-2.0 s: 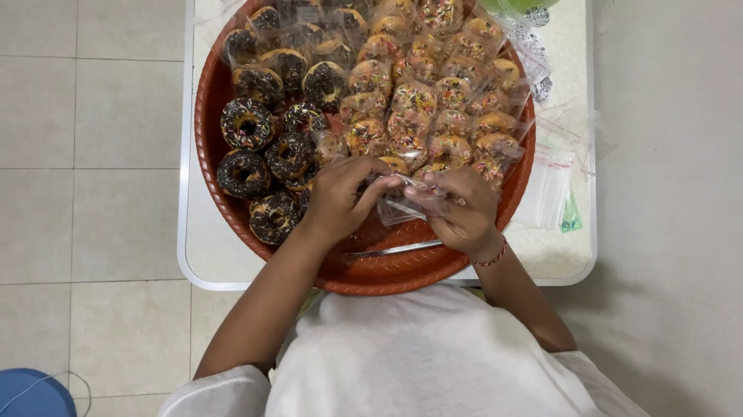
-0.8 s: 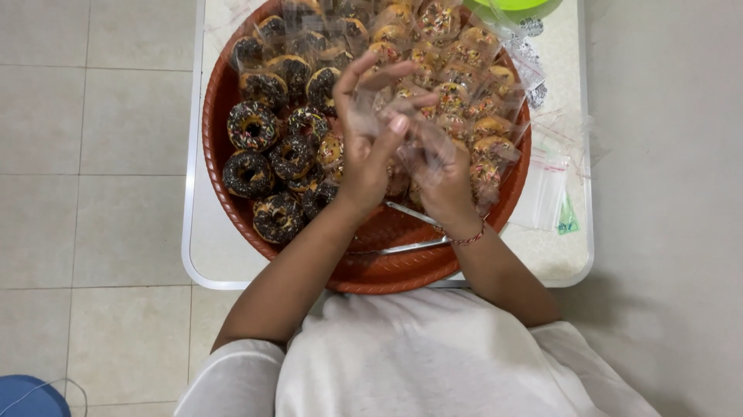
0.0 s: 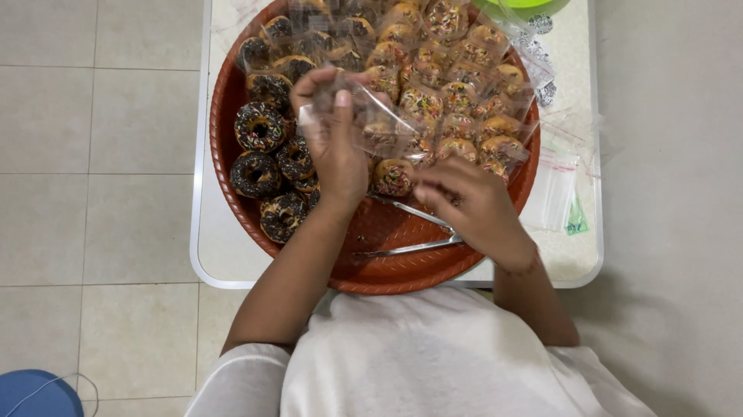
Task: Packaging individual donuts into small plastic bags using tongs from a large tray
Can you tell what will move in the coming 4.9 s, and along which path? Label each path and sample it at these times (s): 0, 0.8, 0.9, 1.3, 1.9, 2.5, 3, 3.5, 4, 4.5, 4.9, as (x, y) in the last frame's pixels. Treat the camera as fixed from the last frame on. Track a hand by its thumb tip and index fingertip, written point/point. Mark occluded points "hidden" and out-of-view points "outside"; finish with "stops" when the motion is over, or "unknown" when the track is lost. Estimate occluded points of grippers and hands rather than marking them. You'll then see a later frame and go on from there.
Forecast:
metal tongs: (416, 229) (473, 178) (465, 143) (358, 116) (366, 116) (414, 105) (467, 110) (449, 101) (439, 102) (443, 95) (452, 94)
small clear plastic bag: (362, 118) (314, 150) (280, 145) (263, 123) (271, 125) (273, 103) (336, 46) (325, 56) (336, 57) (347, 56) (337, 54)
chocolate sprinkle donut: (313, 128) (313, 128) (313, 128) (315, 128) (312, 135) (339, 86) (378, 89) (372, 82) (370, 83) (374, 66) (355, 57)
left hand: (342, 93)/(331, 74) (294, 148)/(273, 132) (237, 148)/(217, 129) (207, 138)/(198, 104) (215, 131)/(206, 106) (219, 105)/(210, 83) (305, 19)/outside (304, 42)/(285, 1) (319, 43)/outside (357, 59)/(312, 5) (344, 59)/(289, 23)
right hand: (418, 193)/(409, 176) (517, 204)/(497, 177) (519, 173)/(493, 152) (377, 112)/(424, 146) (380, 114)/(418, 131) (422, 119)/(433, 114) (477, 132)/(474, 136) (473, 121)/(469, 127) (467, 127)/(465, 130) (462, 125)/(461, 124) (466, 128)/(468, 115)

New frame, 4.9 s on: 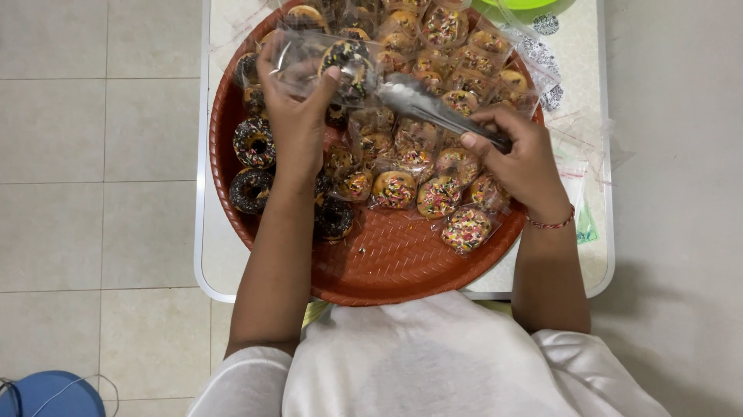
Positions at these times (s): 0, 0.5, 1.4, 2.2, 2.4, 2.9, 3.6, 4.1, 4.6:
metal tongs: (441, 114) (440, 116) (443, 119) (448, 172) (431, 243) (406, 253) (420, 252) stops
small clear plastic bag: (327, 67) (340, 68) (346, 80) (273, 74) (293, 85) (324, 114) stops
chocolate sprinkle donut: (346, 70) (346, 70) (345, 77) (268, 76) (287, 93) (322, 123) stops
small clear plastic bag: hidden hidden hidden hidden hidden hidden hidden (563, 131) (578, 129)
left hand: (335, 72)/(278, 37) (348, 78)/(302, 38) (327, 69)/(329, 74) (262, 81)/(249, 68) (295, 106)/(276, 88) (307, 128)/(300, 101) (395, 144)/(402, 126) (436, 152)/(439, 144) (447, 170)/(436, 128)
right hand: (464, 140)/(466, 125) (453, 145)/(467, 114) (453, 149)/(472, 114) (472, 187)/(469, 166) (451, 252)/(446, 227) (426, 265)/(426, 234) (575, 161)/(568, 147) (578, 129)/(571, 125) (617, 131)/(602, 127)

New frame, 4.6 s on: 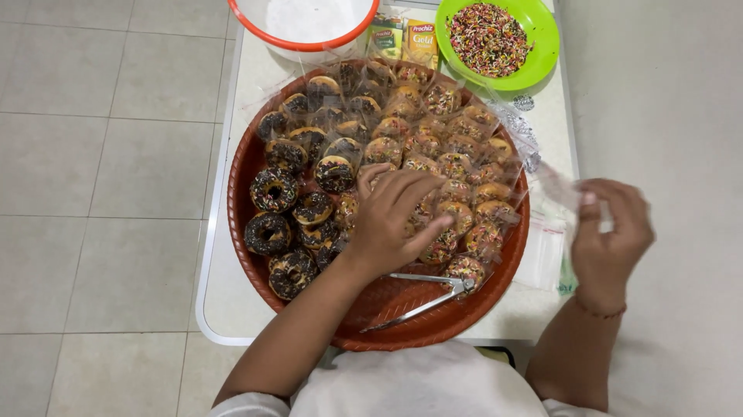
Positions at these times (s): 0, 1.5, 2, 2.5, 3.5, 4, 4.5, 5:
small clear plastic bag: (560, 189) (439, 217) (427, 214) (433, 210) (428, 197) (435, 193) (441, 192) (430, 203)
left hand: (452, 219)/(444, 183) (430, 212)/(420, 205) (431, 208)/(423, 202) (421, 195)/(417, 186) (453, 221)/(443, 181) (453, 216)/(460, 183) (471, 239)/(470, 187) (428, 191)/(389, 129)
right hand: (591, 192)/(579, 188) (464, 206)/(454, 216) (457, 223)/(436, 221) (435, 228)/(429, 212) (418, 226)/(424, 224) (424, 216)/(430, 228) (410, 209)/(423, 166) (407, 239)/(401, 209)

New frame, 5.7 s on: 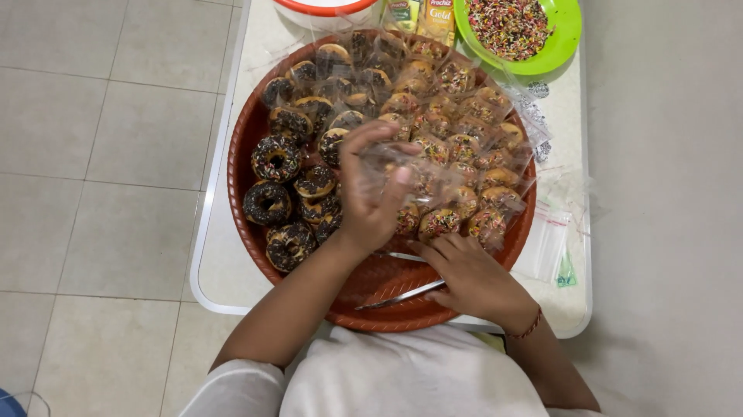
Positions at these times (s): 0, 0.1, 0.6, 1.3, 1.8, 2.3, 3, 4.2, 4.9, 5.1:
metal tongs: (409, 279) (414, 276) (403, 212) (334, 204) (431, 163) (446, 162) (439, 154) (433, 158) (435, 148) (434, 151)
small clear plastic bag: (409, 178) (421, 187) (218, 166) (209, 163) (281, 80) (331, 92) (331, 100) (328, 103) (347, 84) (340, 85)
chocolate sprinkle donut: (316, 182) (316, 182) (316, 182) (308, 185) (363, 121) (383, 120) (382, 114) (373, 122) (382, 108) (378, 111)
left hand: (407, 164)/(386, 130) (420, 180)/(403, 141) (162, 165)/(148, 143) (157, 167)/(155, 152) (242, 53)/(260, 58) (290, 66)/(301, 59) (327, 79)/(318, 66) (339, 97)/(300, 46) (351, 88)/(327, 65) (345, 83)/(315, 65)
right hand: (428, 296)/(422, 257) (433, 294)/(431, 262) (433, 236)/(421, 195) (363, 226)/(356, 201) (455, 175)/(462, 158) (468, 180)/(476, 163) (462, 173)/(467, 161) (453, 178)/(459, 164) (458, 168)/(459, 159) (456, 171)/(456, 161)

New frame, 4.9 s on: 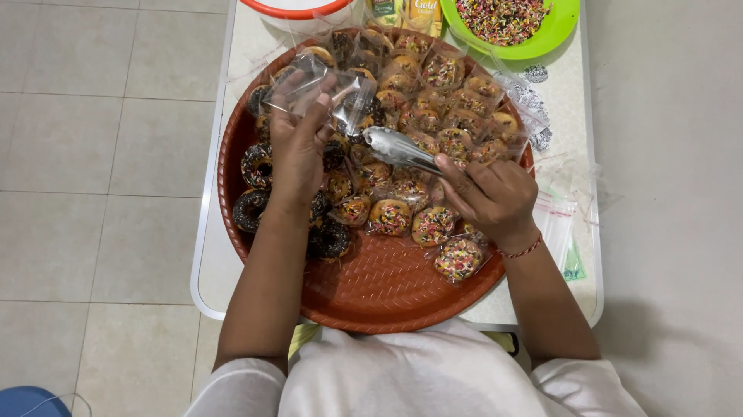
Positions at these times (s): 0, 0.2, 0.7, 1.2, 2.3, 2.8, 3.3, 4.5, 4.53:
small clear plastic bag: (323, 93) (315, 94) (320, 98) (313, 99) (298, 102) (315, 101) (321, 94) stops
chocolate sprinkle donut: (360, 114) (357, 118) (366, 111) (364, 111) (361, 121) (352, 129) (352, 126) (359, 102) (360, 103)
left hand: (325, 97)/(303, 75) (317, 92)/(290, 76) (327, 101)/(308, 78) (309, 94)/(308, 77) (288, 96)/(282, 81) (302, 95)/(289, 81) (317, 93)/(298, 71) (347, 107)/(301, 68) (348, 107)/(303, 69)

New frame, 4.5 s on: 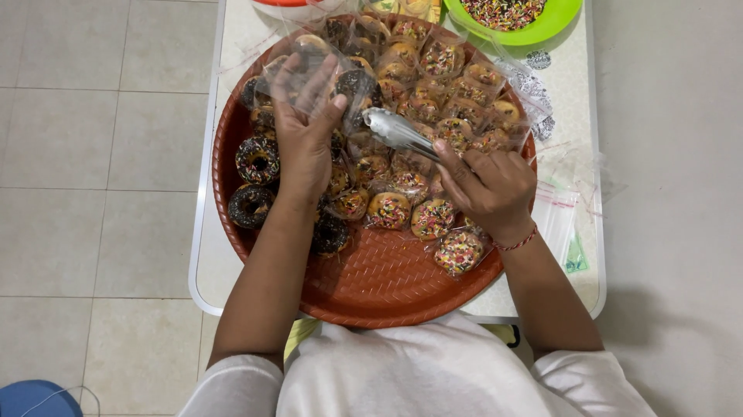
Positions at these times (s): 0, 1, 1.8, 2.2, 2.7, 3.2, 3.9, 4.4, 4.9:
metal tongs: (409, 137) (401, 148) (409, 140) (411, 138) (440, 133) (438, 143) (433, 151) (436, 140) (434, 126)
small clear plastic bag: (318, 81) (322, 86) (315, 87) (321, 84) (307, 85) (329, 77) (336, 88) (350, 74) (367, 92)
chocolate sprinkle donut: (354, 93) (349, 113) (332, 93) (338, 91) (324, 82) (350, 93) (350, 106) (357, 88) (367, 100)
left hand: (342, 98)/(294, 58) (334, 93)/(304, 78) (322, 90)/(294, 76) (336, 96)/(304, 75) (320, 91)/(297, 74) (340, 98)/(323, 78) (351, 109)/(311, 71) (359, 109)/(336, 73) (373, 126)/(355, 92)
right hand: (444, 154)/(438, 145) (436, 163)/(432, 154) (443, 158)/(438, 148) (445, 156)/(439, 146) (459, 159)/(469, 134) (455, 167)/(454, 142) (450, 173)/(450, 147) (454, 166)/(455, 141) (462, 160)/(462, 135)

